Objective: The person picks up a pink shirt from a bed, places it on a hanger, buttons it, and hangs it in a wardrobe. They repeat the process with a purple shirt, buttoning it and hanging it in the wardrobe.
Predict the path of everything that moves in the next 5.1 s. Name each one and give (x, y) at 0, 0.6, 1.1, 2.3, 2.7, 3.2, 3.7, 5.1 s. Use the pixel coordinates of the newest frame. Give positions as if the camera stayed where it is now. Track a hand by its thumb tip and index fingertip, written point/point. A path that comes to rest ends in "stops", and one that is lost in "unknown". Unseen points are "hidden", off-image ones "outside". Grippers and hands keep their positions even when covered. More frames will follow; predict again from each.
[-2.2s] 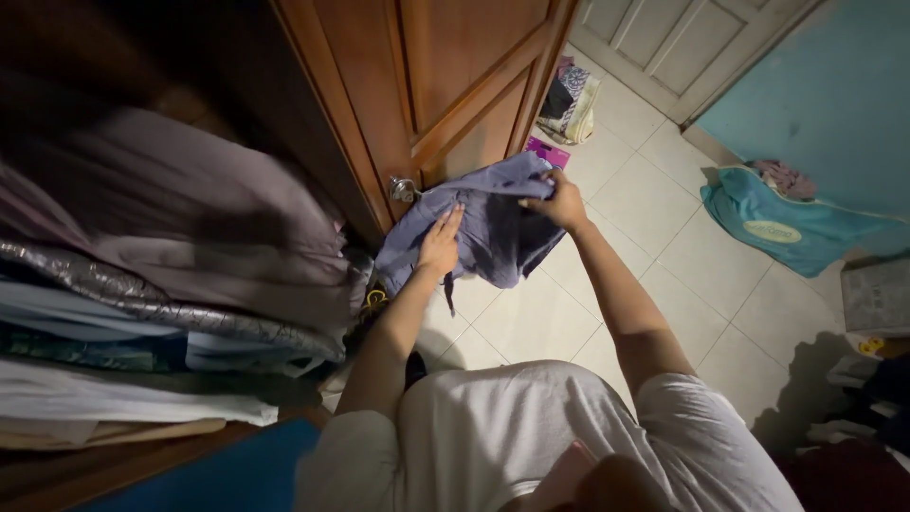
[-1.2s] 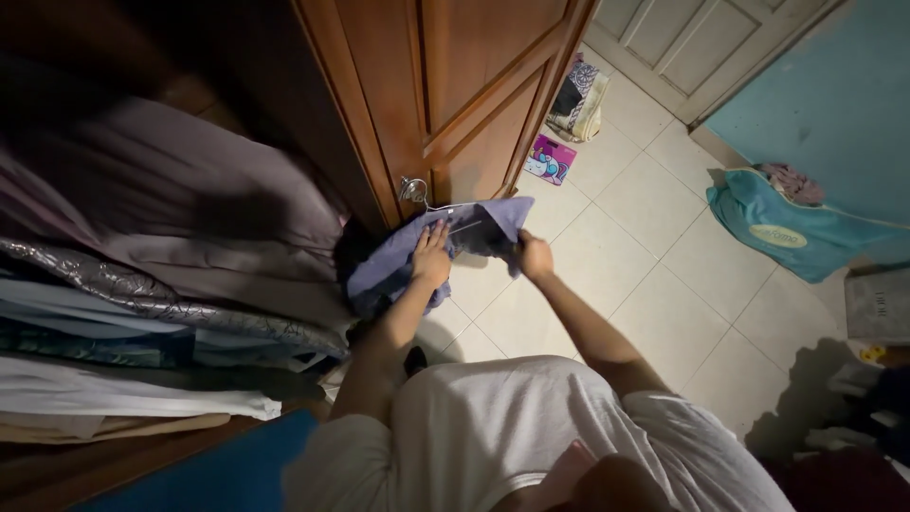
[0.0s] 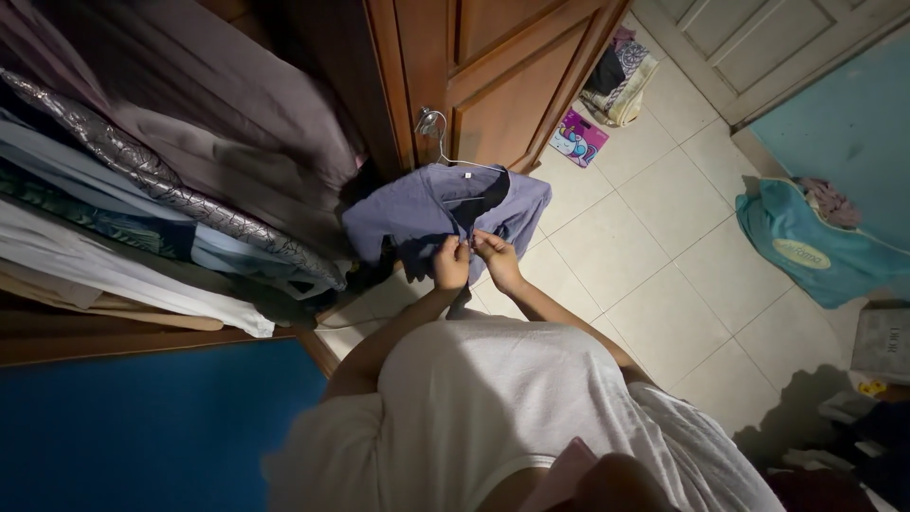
left hand: (465, 242)/(463, 241) (475, 243)/(470, 246) (478, 242)/(476, 240) (483, 234)/(480, 231) (478, 225)/(480, 223) (472, 247)/(467, 234) (479, 258)/(478, 257) (493, 278)/(488, 274)
right hand: (480, 240)/(474, 234) (491, 235)/(495, 238) (484, 238)/(482, 239) (490, 229)/(484, 235) (492, 227)/(485, 229) (484, 232)/(478, 235) (480, 269)/(484, 260) (500, 274)/(498, 276)

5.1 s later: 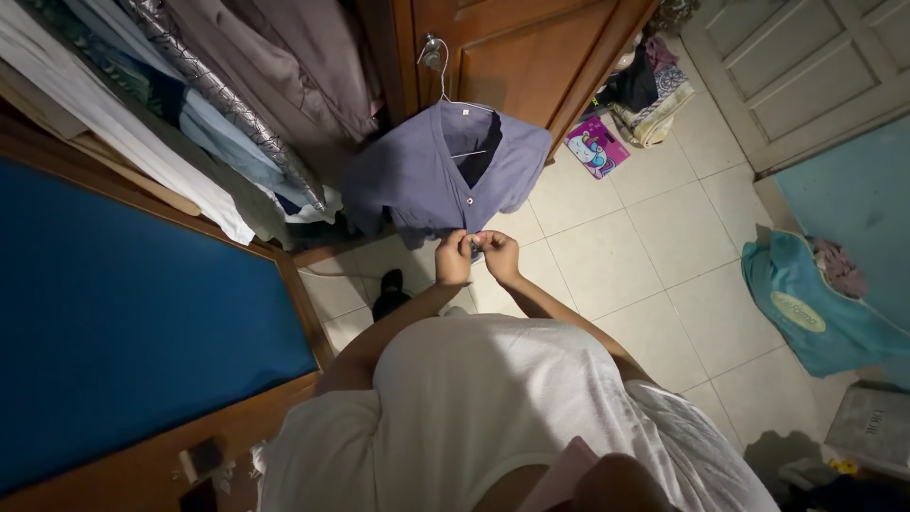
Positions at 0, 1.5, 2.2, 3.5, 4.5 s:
left hand: (468, 235)/(465, 232) (482, 235)/(480, 223) (481, 235)/(482, 226) (465, 257)/(466, 253) (471, 274)/(468, 268)
right hand: (477, 236)/(475, 238) (489, 227)/(480, 230) (490, 233)/(485, 232) (464, 273)/(464, 266) (473, 271)/(475, 269)

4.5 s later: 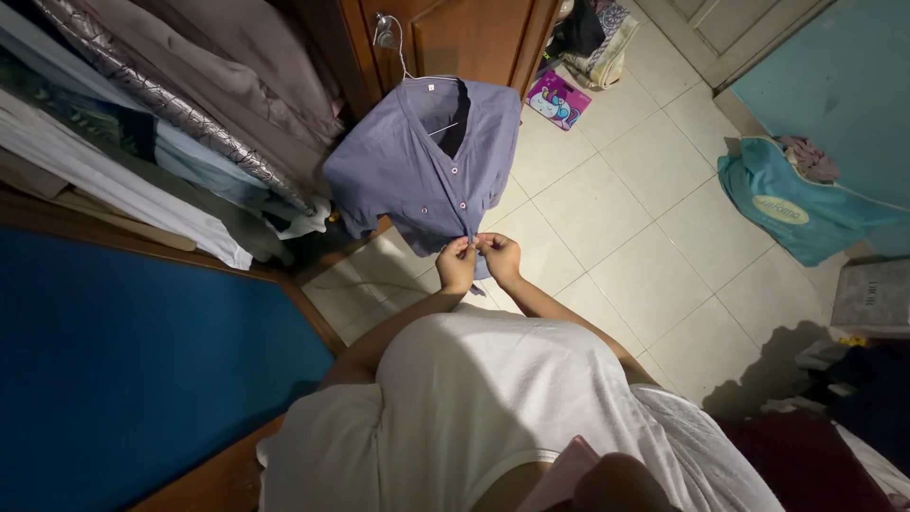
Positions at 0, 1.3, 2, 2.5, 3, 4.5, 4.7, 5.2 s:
left hand: (474, 243)/(470, 238) (477, 248)/(476, 241) (481, 242)/(481, 233) (480, 242)/(480, 238) (474, 230)/(473, 229) (498, 257)/(497, 256) stops
right hand: (475, 240)/(477, 237) (486, 239)/(480, 238) (488, 235)/(476, 236) (485, 239)/(477, 239) (479, 252)/(472, 241) (499, 260)/(497, 258) (516, 254)/(514, 252) (500, 257)/(498, 252)

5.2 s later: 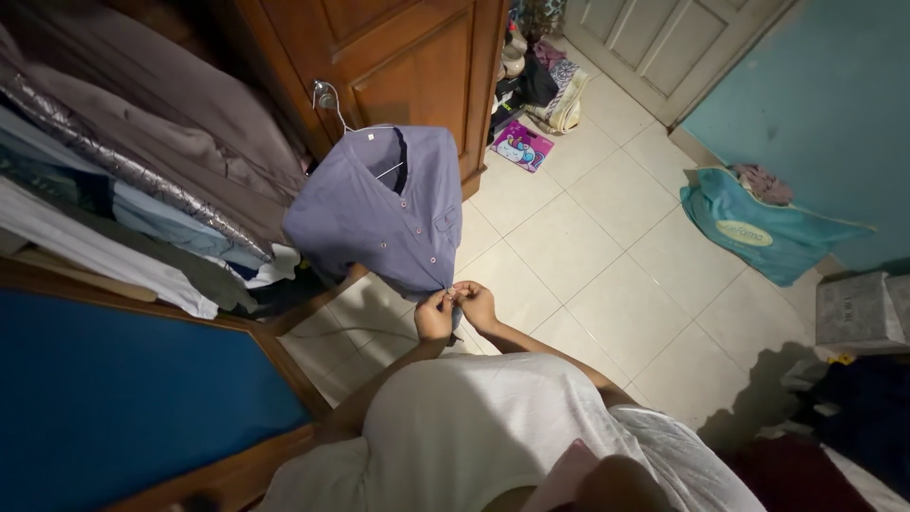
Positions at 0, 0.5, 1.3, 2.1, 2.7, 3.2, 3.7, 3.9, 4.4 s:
left hand: (448, 295)/(447, 290) (450, 297)/(448, 293) (446, 292)/(447, 286) (446, 286)/(447, 285) (435, 310)/(424, 294) (441, 316)/(440, 323) (455, 321)/(453, 328) (453, 318)/(452, 319) (459, 319)/(457, 318)
right hand: (453, 289)/(451, 285) (454, 290)/(445, 287) (455, 284)/(450, 284) (447, 289)/(444, 286) (430, 318)/(422, 303) (439, 321)/(440, 321) (457, 317)/(461, 320) (454, 312)/(453, 316) (460, 308)/(459, 310)

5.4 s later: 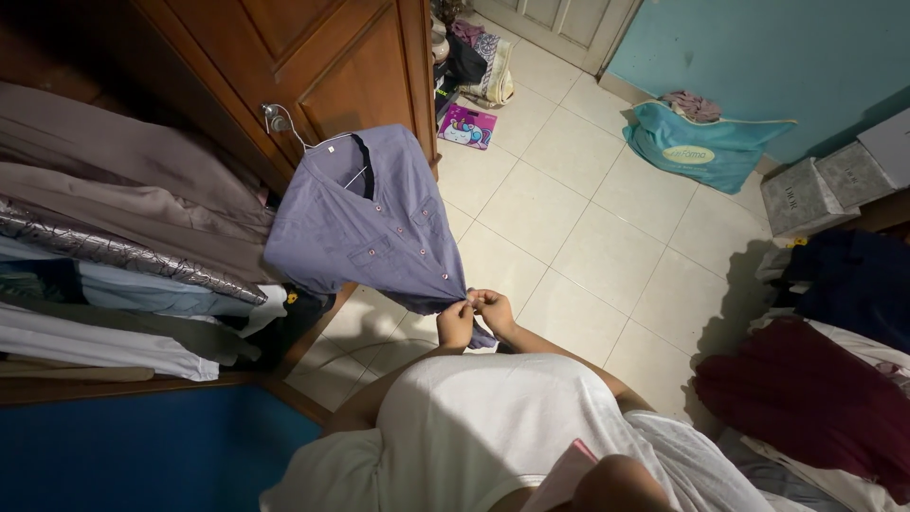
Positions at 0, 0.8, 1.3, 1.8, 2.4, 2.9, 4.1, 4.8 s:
purple button-up shirt: (367, 219) (364, 219) (366, 221) (365, 219) (361, 225) (361, 232) (381, 247) (383, 246)
left hand: (470, 303)/(469, 300) (469, 298)/(465, 297) (469, 303)/(464, 300) (475, 309)/(461, 296) (457, 298)/(460, 299) (453, 324)/(448, 315) (482, 344)/(476, 345) (489, 342)/(483, 339)
right hand: (469, 296)/(465, 292) (471, 294)/(463, 297) (469, 301)/(462, 302) (466, 292)/(460, 297) (457, 315)/(456, 305) (467, 316)/(466, 316) (486, 341)/(482, 338) (492, 334)/(488, 334)

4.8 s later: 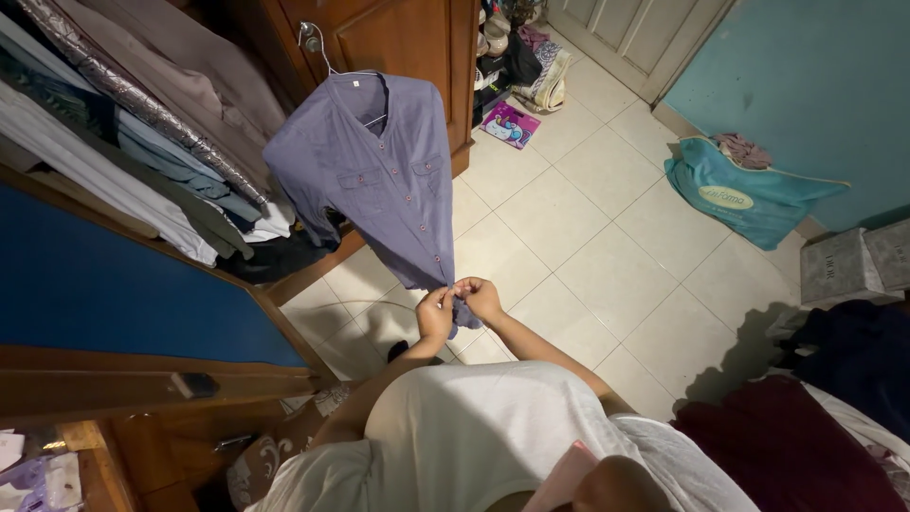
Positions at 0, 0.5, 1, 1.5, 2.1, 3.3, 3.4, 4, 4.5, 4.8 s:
left hand: (450, 292)/(446, 289) (454, 291)/(452, 286) (457, 289)/(456, 280) (455, 285)/(451, 278) (458, 286)/(454, 282) (457, 307)/(460, 298) (460, 306)/(460, 300) (469, 309)/(468, 310) (456, 308)/(455, 308) (460, 302)/(455, 302)
right hand: (455, 287)/(452, 286) (459, 284)/(456, 287) (462, 280)/(457, 280) (460, 278)/(455, 279) (460, 276)/(454, 284) (459, 309)/(463, 294) (460, 307)/(462, 299) (473, 298)/(472, 294) (462, 306)/(461, 309) (466, 301)/(464, 298)

